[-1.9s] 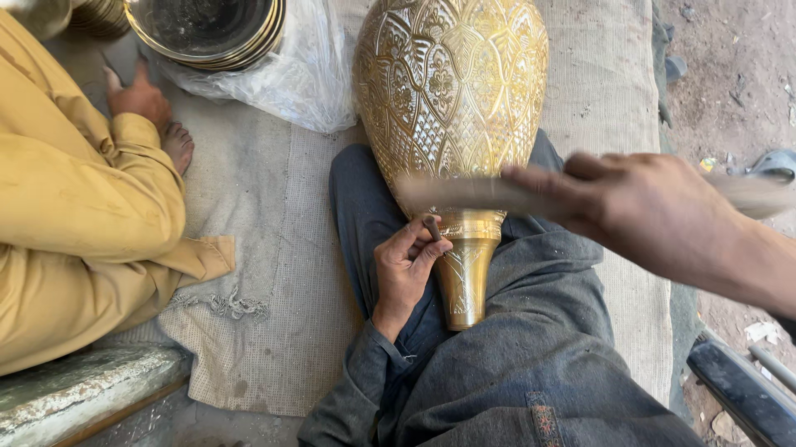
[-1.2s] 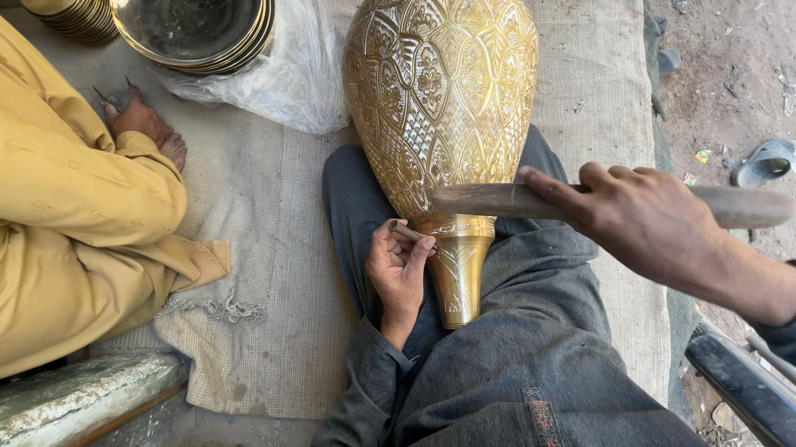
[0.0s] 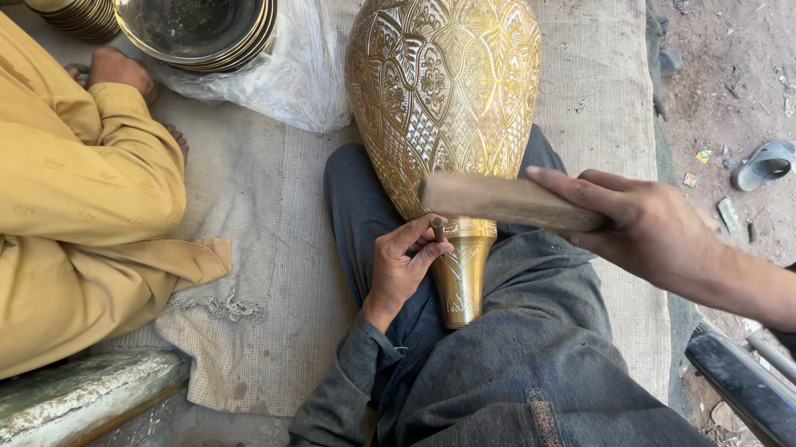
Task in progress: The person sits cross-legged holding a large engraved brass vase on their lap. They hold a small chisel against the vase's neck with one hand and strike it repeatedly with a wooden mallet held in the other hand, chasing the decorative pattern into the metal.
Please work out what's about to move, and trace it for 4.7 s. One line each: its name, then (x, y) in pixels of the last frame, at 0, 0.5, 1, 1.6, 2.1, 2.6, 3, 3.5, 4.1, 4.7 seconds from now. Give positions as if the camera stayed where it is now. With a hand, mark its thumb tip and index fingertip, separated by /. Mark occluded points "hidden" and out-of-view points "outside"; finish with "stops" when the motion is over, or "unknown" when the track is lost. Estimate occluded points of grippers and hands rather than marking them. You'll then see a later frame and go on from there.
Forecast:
small metal chisel: (439, 231) (422, 233) (410, 245) (415, 244) (419, 247) (420, 237) (427, 234) (446, 235) (453, 237) (445, 235)
wooden stick mallet: (566, 207) (562, 183) (510, 151) (524, 163) (553, 177) (580, 157) (592, 192) (612, 220) (585, 232) (590, 227)
left hand: (449, 246)/(444, 216) (441, 244)/(430, 223) (425, 245)/(406, 232) (430, 247)/(415, 235) (433, 249)/(416, 233) (438, 243)/(418, 222) (444, 242)/(430, 219) (453, 248)/(446, 219) (459, 258)/(457, 222) (455, 251)/(452, 220)
right hand: (561, 246)/(534, 173) (537, 217)/(497, 169) (448, 195)/(434, 175) (469, 205)/(399, 179) (509, 208)/(437, 194) (531, 182)/(462, 154) (542, 206)/(480, 185) (576, 255)/(541, 198) (573, 265)/(564, 194) (563, 255)/(552, 187)

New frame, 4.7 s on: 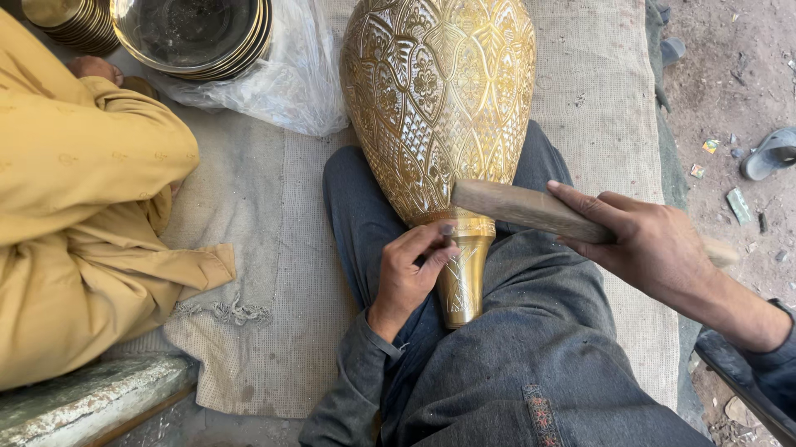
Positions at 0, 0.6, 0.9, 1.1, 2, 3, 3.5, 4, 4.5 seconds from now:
small metal chisel: (446, 235) (422, 240) (424, 237) (431, 230) (454, 231) (422, 242) (427, 246) (425, 238) (442, 231)
wooden stick mallet: (592, 222) (565, 189) (532, 183) (592, 184) (594, 223) (515, 181) (577, 181) (593, 191) (577, 197)
left hand: (456, 250)/(453, 220) (437, 245)/(414, 221) (442, 243)/(423, 220) (446, 243)/(426, 214) (460, 251)/(453, 213) (440, 246)/(420, 223) (443, 250)/(428, 233) (444, 247)/(428, 221) (453, 245)/(438, 215)
right hand: (565, 252)/(553, 183) (530, 216)/(495, 166) (509, 215)/(458, 171) (528, 208)/(482, 175) (569, 257)/(551, 199) (486, 211)/(445, 159) (521, 196)/(462, 185) (536, 227)/(498, 179) (549, 232)/(528, 161)

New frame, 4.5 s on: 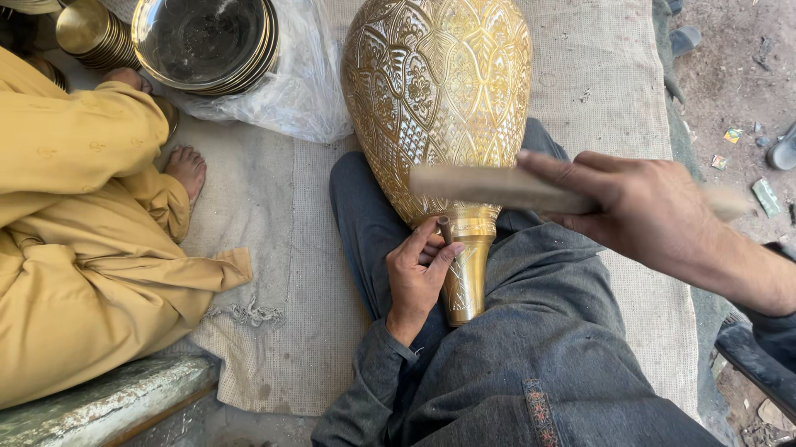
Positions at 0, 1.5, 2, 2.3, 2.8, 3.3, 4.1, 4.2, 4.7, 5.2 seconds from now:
small metal chisel: (446, 231) (468, 241) (448, 236) (455, 231) (468, 238) (460, 237) (436, 243) (439, 243) (436, 240) (439, 235)
wooden stick mallet: (578, 194) (611, 240) (552, 199) (549, 194) (607, 227) (599, 218) (562, 207) (589, 197) (550, 190) (557, 197)
left hand: (458, 245)/(443, 215) (468, 256)/(471, 226) (460, 248)/(448, 223) (466, 246)/(455, 212) (473, 255)/(470, 222) (469, 254)/(461, 222) (456, 251)/(437, 231) (455, 253)/(434, 231) (453, 250)/(436, 225) (457, 247)/(440, 224)
right hand: (552, 229)/(527, 160) (592, 266)/(580, 212) (552, 234)/(550, 165) (545, 229)/(536, 158) (592, 255)/(570, 205) (580, 247)/(563, 193) (523, 234)/(477, 192) (535, 228)/(486, 189) (527, 223)/(498, 164) (530, 231)/(494, 172)

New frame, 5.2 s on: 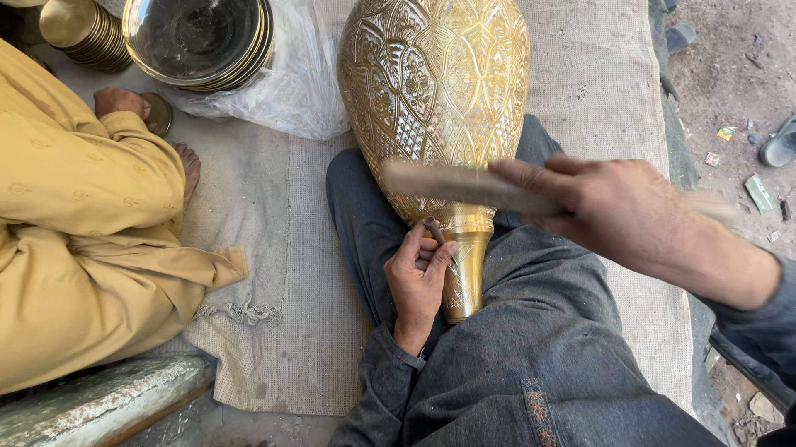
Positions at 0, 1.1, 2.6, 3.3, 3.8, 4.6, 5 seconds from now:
small metal chisel: (437, 232) (456, 232) (324, 170) (332, 114) (348, 121) (356, 254) (414, 230)
wooden stick mallet: (556, 194) (595, 216) (595, 223) hidden hidden (596, 253) (670, 195)
left hand: (455, 244)/(438, 222) (465, 246)/(452, 216) (319, 149)/(324, 141) (323, 79)/(342, 66) (339, 106)/(334, 92) (369, 252)/(361, 245) (436, 235)/(418, 221)
right hand: (529, 227)/(492, 168) (571, 257)/(550, 193) (583, 239)/(594, 213) outside outside (581, 258)/(596, 254) (624, 231)/(645, 205)

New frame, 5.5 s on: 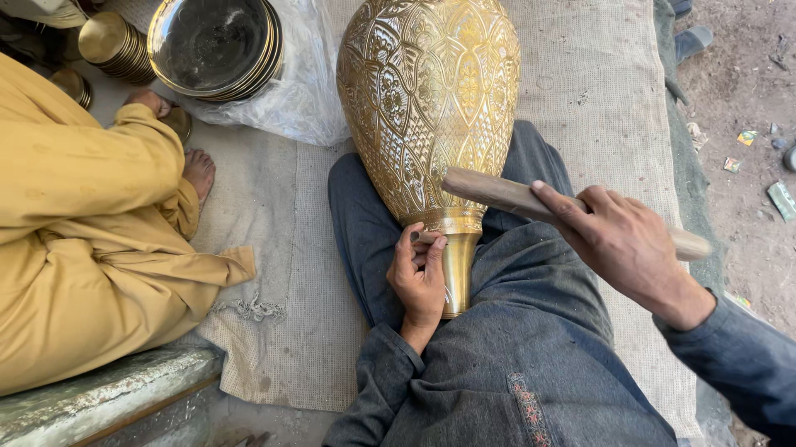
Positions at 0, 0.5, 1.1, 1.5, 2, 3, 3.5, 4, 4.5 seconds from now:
small metal chisel: (427, 237) (419, 257) (434, 233) (437, 236) (436, 231) (443, 233) (447, 233) (449, 234) (456, 237)
wooden stick mallet: (575, 214) (530, 222) (587, 208) (573, 207) (588, 208) (555, 216) (545, 218) (547, 217) (560, 231)
left hand: (442, 242)/(422, 223) (440, 238)/(428, 233) (446, 238)/(431, 224) (449, 239)/(435, 217) (449, 241)/(427, 214) (456, 241)/(440, 216) (458, 243)/(441, 214) (461, 246)/(446, 218) (466, 247)/(455, 229)
right hand: (555, 228)/(537, 184) (529, 258)/(488, 208) (558, 222)/(503, 191) (562, 223)/(505, 194) (568, 219)/(513, 189) (545, 248)/(524, 190) (550, 252)/(537, 182) (555, 252)/(540, 186) (548, 260)/(530, 204)

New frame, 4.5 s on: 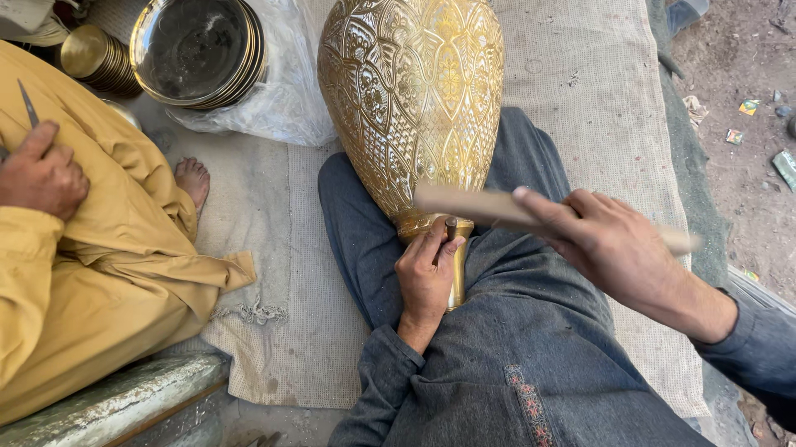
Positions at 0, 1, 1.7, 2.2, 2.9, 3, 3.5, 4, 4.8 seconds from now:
small metal chisel: (451, 230) (461, 237) (467, 234) (471, 233) (475, 232) (475, 231) (478, 233) (356, 229) (399, 217)
wooden stick mallet: (555, 219) (566, 235) (565, 240) (576, 243) (597, 257) (590, 231) (590, 230) (599, 244) (600, 225)
left hand: (463, 239)/(450, 222) (468, 245)/(456, 215) (474, 249)/(465, 215) (478, 250)/(469, 217) (481, 252)/(474, 216) (480, 251)/(474, 216) (482, 251)/(480, 217) (374, 232)/(356, 212) (416, 227)/(402, 202)
right hand: (544, 248)/(522, 193) (550, 256)/(526, 209) (551, 262)/(532, 211) (558, 269)/(548, 216) (575, 280)/(569, 231) (578, 265)/(596, 204) (580, 263)/(598, 204) (583, 250)/(608, 223) (588, 234)/(605, 213)

